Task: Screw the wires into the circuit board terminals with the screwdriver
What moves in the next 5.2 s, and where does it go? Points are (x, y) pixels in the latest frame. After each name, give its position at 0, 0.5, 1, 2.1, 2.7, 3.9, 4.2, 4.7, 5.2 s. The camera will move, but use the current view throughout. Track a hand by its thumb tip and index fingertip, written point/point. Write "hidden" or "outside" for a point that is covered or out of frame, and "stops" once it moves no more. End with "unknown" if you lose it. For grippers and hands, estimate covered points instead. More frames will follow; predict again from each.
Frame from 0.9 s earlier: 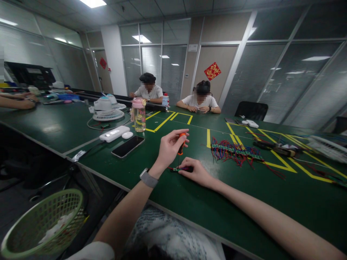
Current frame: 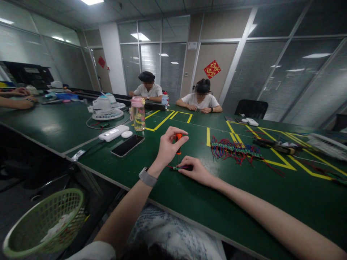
left hand: (188, 136)/(188, 134) (183, 133)/(190, 130) (184, 133)/(190, 127) (187, 137)/(187, 134) (181, 133)/(189, 126) (181, 132)/(190, 128) (189, 139)/(189, 135) (184, 135)/(190, 132) (186, 136)/(191, 132)

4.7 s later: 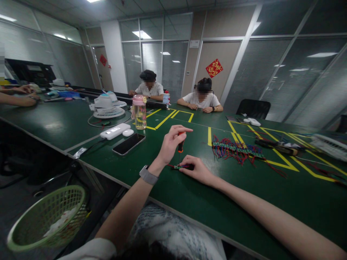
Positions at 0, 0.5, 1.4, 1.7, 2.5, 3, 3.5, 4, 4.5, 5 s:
right hand: (180, 170)/(178, 169) (180, 169)/(178, 169) (180, 170)/(179, 169) (180, 169)/(178, 168) (180, 169)/(178, 168) (180, 169)/(178, 169) (180, 169)/(178, 169) (180, 169)/(178, 169) (168, 212)/(164, 210) (113, 238)/(99, 235)

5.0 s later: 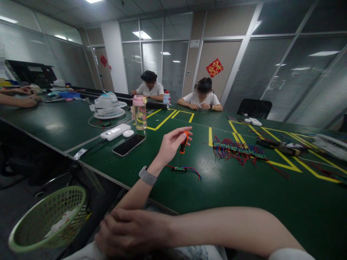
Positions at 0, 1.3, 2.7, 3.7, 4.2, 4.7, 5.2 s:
right hand: (113, 241)/(100, 238) (196, 163)/(194, 160) (181, 171)/(179, 168) stops

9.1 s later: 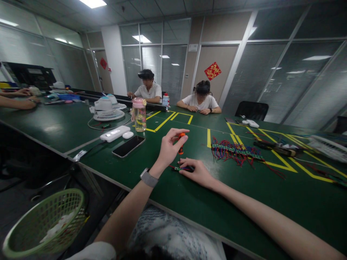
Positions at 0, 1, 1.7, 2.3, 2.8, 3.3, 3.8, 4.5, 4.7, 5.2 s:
orange and black screwdriver: (181, 144) (182, 143) (181, 144) (180, 142) (175, 155) (170, 165) (170, 166) (159, 148) stops
small green circuit board with wires: (178, 169) (178, 169) (178, 170) (178, 169) (178, 170) (179, 169) (181, 169) (180, 167) (182, 172) (264, 195)
right hand: (180, 172)/(179, 170) (183, 171)/(182, 168) (183, 172)/(181, 170) (182, 172)/(180, 172) (182, 172)/(179, 173) (183, 171)/(181, 173) (186, 171)/(184, 174) (182, 168)/(184, 170) (189, 176)/(188, 179) (267, 202)/(269, 203)

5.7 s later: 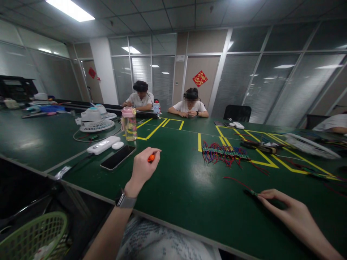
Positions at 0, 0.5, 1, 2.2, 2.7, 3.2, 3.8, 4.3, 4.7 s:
orange and black screwdriver: (150, 159) (151, 158) (151, 159) (152, 159) (152, 159) (152, 160) (152, 160) (138, 160) (117, 172)
small green circuit board with wires: (254, 193) (251, 192) (250, 194) (254, 159) (250, 158) (250, 159) (252, 161) stops
left hand: (159, 153)/(161, 153) (159, 153)/(161, 153) (159, 153)/(162, 153) (160, 154)/(162, 155) (160, 155)/(163, 155) (161, 155)/(163, 156) (162, 156)/(163, 156) (148, 155)/(152, 145) (138, 159)/(145, 149)
right hand: (259, 199)/(261, 199) (256, 200)/(258, 200) (256, 202)/(257, 202) (256, 157)/(257, 161) (254, 158)/(254, 160) (253, 157)/(253, 161) (254, 149)/(255, 152) (208, 151)/(204, 148) (206, 151)/(203, 150)

